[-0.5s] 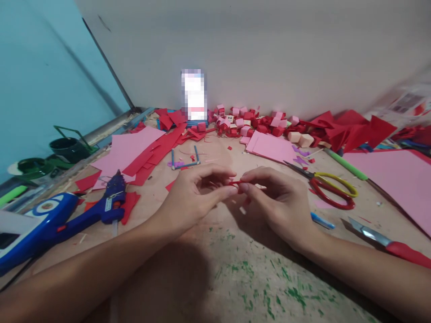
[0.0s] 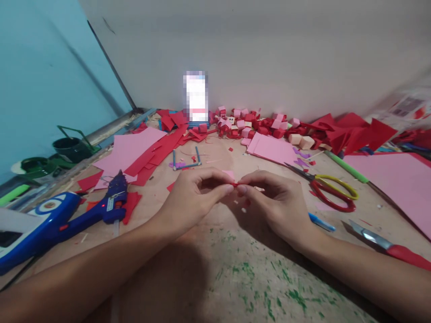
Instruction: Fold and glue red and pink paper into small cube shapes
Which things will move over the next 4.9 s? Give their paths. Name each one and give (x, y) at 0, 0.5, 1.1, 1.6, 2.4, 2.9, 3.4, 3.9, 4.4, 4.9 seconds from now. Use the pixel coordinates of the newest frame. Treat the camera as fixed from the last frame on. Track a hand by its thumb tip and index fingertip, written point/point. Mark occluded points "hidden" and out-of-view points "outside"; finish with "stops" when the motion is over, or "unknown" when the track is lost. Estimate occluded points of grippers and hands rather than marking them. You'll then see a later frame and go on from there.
left hand: (232, 187)/(236, 187) (234, 186)/(233, 193) (235, 188)/(232, 199) (234, 189)/(231, 195) (237, 191)/(234, 196) (239, 194)/(236, 198) (239, 195)/(237, 200) (237, 189)/(236, 190) (237, 191)/(239, 192) (239, 198)/(240, 195)
right hand: (238, 188)/(238, 190) (237, 192)/(231, 191) (240, 193)/(231, 191) (241, 193)/(226, 192) (242, 188)/(234, 188) (234, 193)/(235, 201) (233, 192)/(237, 198) (238, 190)/(235, 190) (235, 188)/(233, 185) (239, 182)/(243, 180)

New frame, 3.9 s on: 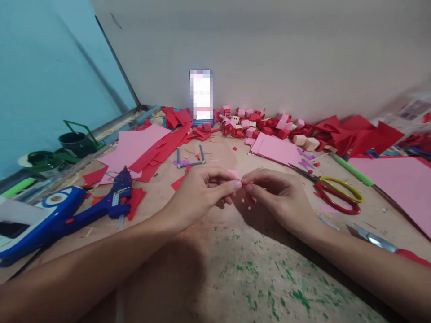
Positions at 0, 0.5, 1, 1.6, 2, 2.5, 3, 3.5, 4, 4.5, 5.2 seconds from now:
left hand: (242, 187)/(241, 189) (243, 189)/(244, 190) (244, 197)/(245, 194) (239, 191)/(243, 188) (240, 188)/(243, 190) (235, 185)/(241, 185) (241, 192)/(245, 192) (243, 196)/(246, 194) (240, 191)/(242, 195) (237, 191)/(244, 194) (237, 189)/(243, 189)
right hand: (244, 188)/(240, 189) (240, 186)/(238, 183) (245, 181)/(249, 179) (244, 182)/(243, 186) stops

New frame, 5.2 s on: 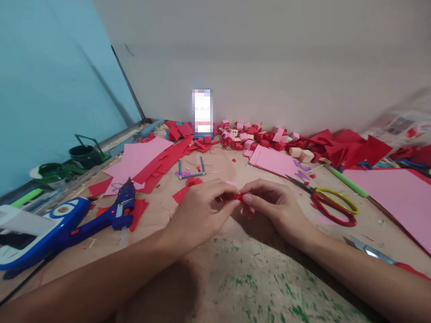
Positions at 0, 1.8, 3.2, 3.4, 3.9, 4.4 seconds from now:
small red paper strip: (241, 198) (239, 199) (225, 226) (223, 229) stops
blue hot glue gun: (117, 213) (114, 211) (154, 244) (156, 248) (160, 250) (159, 250)
left hand: (236, 201)/(242, 201) (95, 222)/(116, 211) (175, 260)/(156, 297) (174, 268)/(155, 301) (179, 268)/(170, 291) (180, 268)/(179, 276)
right hand: (240, 199)/(239, 199) (241, 198)/(242, 201) (226, 229)/(232, 225) (224, 231)/(231, 227) (222, 235)/(230, 232) (223, 233)/(229, 230)

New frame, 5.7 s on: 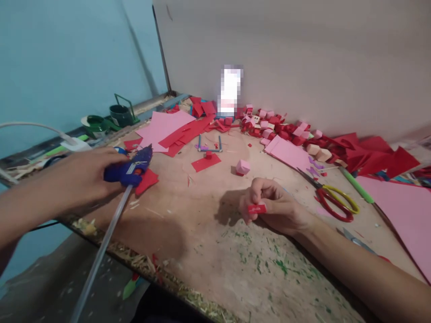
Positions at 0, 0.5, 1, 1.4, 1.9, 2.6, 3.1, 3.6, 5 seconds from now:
small red paper strip: (257, 210) (256, 211) (259, 206) (262, 229) (257, 230) (268, 171) (254, 177) (249, 179) (247, 179)
small pink paper cube: (243, 168) (243, 168) (243, 168) (242, 174) (241, 173) (246, 170) (241, 176) stops
blue hot glue gun: (131, 169) (139, 176) stops
left hand: (127, 179)/(134, 168) (132, 184)/(129, 165) (245, 174)/(254, 169) (240, 177)/(248, 175) (240, 176)/(247, 175) (250, 170)/(255, 172) (242, 185)/(252, 180) stops
right hand: (255, 204)/(256, 203) (253, 206)/(256, 205) (259, 205)/(263, 204) (257, 226)/(262, 226) (259, 221)/(262, 222) (270, 171)/(271, 171) (259, 178)/(256, 180) (252, 183)/(255, 188) (252, 183)/(251, 185)

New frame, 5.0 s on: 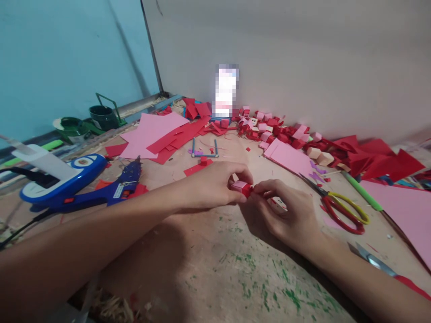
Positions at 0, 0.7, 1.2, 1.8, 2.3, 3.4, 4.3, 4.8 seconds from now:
small red paper strip: (249, 190) (253, 184) (251, 181) (253, 181) (253, 181) (254, 179) (257, 180) (256, 182)
small pink paper cube: (240, 188) (249, 180) (250, 176) (251, 177) (252, 176) (253, 175) (256, 177) (254, 180)
left hand: (244, 200)/(251, 192) (257, 187)/(261, 184) (255, 186)/(255, 175) (257, 184)/(257, 181) (256, 183)/(255, 178) (258, 183)/(258, 180) (252, 180)/(258, 184) (251, 184)/(253, 185)
right hand: (254, 197)/(254, 198) (270, 185)/(264, 190) (254, 189)/(253, 185) (261, 185)/(254, 189) (258, 186)/(252, 178) (256, 184)/(254, 176) (254, 183)/(249, 177) (253, 187)/(251, 179)

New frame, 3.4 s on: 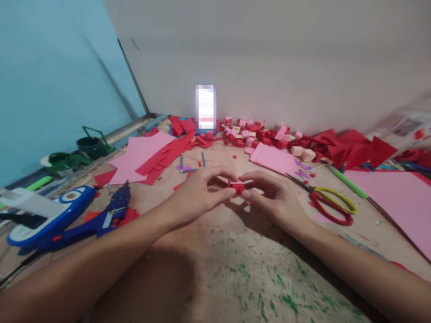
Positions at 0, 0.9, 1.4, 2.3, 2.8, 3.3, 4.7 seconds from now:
left hand: (241, 192)/(242, 189) (235, 190)/(242, 193) (236, 193)/(238, 194) (241, 200)/(239, 185) (240, 198)/(232, 183) (239, 200)/(231, 185) (242, 197)/(235, 186)
right hand: (239, 193)/(238, 185) (238, 192)/(235, 186) (237, 196)/(236, 188) (240, 197)/(237, 187) (243, 194)/(243, 199) (243, 197)/(242, 203) (239, 193)/(237, 191)

